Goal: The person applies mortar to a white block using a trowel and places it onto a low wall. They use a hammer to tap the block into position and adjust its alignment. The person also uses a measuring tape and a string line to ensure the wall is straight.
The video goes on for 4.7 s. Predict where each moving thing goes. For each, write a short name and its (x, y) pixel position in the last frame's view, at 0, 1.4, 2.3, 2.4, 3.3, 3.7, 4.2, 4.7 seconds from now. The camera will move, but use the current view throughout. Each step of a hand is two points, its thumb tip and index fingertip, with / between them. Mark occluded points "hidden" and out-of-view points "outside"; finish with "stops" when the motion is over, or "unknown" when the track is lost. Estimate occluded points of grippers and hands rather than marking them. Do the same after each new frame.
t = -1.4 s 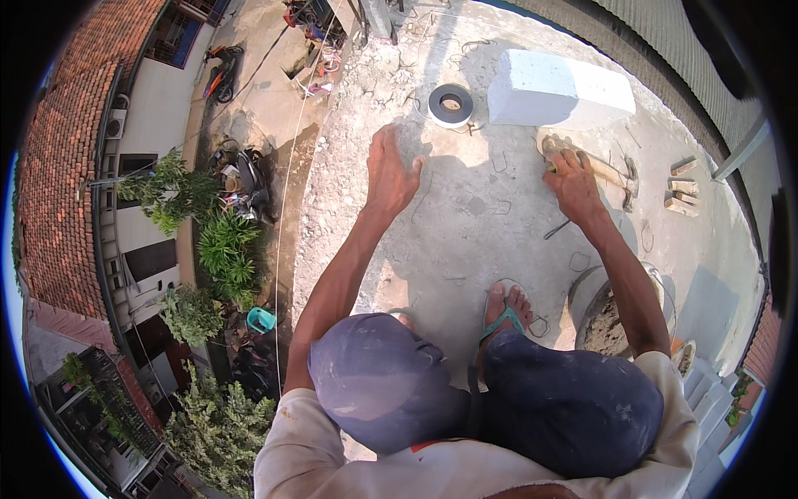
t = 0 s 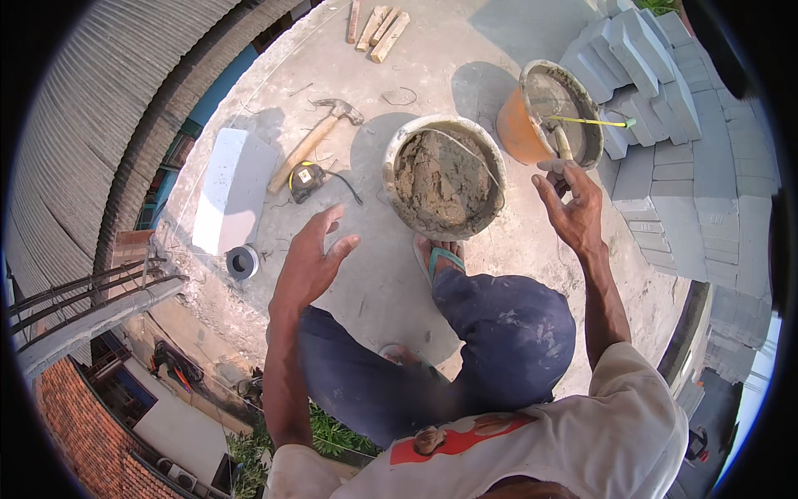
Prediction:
metal trowel with wooden handle: (557, 135) (594, 171) (509, 188) (505, 190) (512, 154) (499, 156) (483, 197) (485, 197)
left hand: (353, 239)/(334, 208) (476, 190)/(489, 166) (409, 213)/(410, 211) (410, 215)/(410, 211) (424, 212)/(417, 207) (380, 186)/(381, 179) (380, 192)/(393, 196) (378, 188)/(391, 195)
right hand: (538, 178)/(544, 165) (590, 211)/(602, 208) (539, 223)/(548, 211) (540, 221)/(548, 208) (543, 174)/(543, 160) (535, 170)/(530, 158) (500, 194)/(494, 181) (496, 189)/(509, 193)

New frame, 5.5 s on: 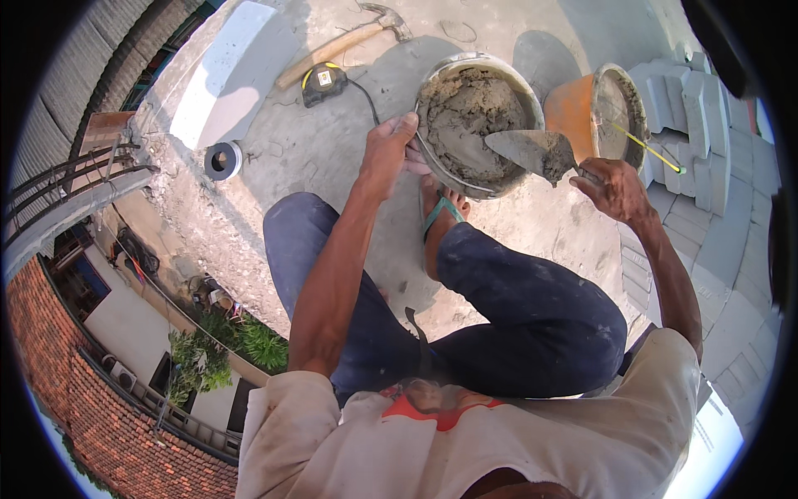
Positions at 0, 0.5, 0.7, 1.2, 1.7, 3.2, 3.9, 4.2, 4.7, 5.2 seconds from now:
metal trowel with wooden handle: (542, 155) (498, 170) (500, 172) (502, 180) (513, 171) (167, 212) (154, 217) (135, 216) (165, 222) (171, 239)
gray bucket of mortar: (479, 125) (486, 127) (486, 126) (479, 127) (465, 129) (336, 217) stops
left hand: (416, 114)/(426, 131) (429, 115)/(438, 131) (430, 115)/(439, 130) (422, 119)/(431, 131) (413, 134)/(416, 140) (306, 276)/(275, 274) stops
right hand: (572, 184)/(580, 173) (510, 185)/(515, 180) (515, 189)/(520, 188) (512, 193)/(519, 199) (530, 189)/(537, 197) (174, 209)/(179, 221) (168, 206)/(169, 189) (148, 199)/(146, 194) (171, 208)/(173, 205) (179, 227)/(197, 217)

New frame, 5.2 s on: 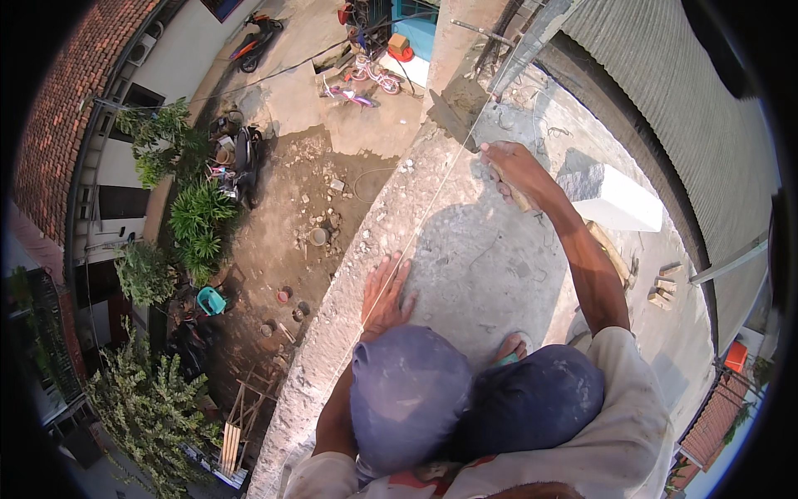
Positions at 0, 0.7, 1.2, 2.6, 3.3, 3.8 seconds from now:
metal trowel with wooden handle: (458, 128) (498, 107) (508, 124) (628, 407) (584, 398) (581, 394)
left hand: (414, 295)/(408, 262) (416, 295)/(414, 261) (412, 296)/(408, 263) (376, 240)/(336, 216) stops
right hand: (485, 146)/(489, 165) (496, 106)/(488, 119) (512, 124)/(510, 143) (621, 429)/(628, 430) (588, 406)/(594, 403) (579, 408)/(584, 403)

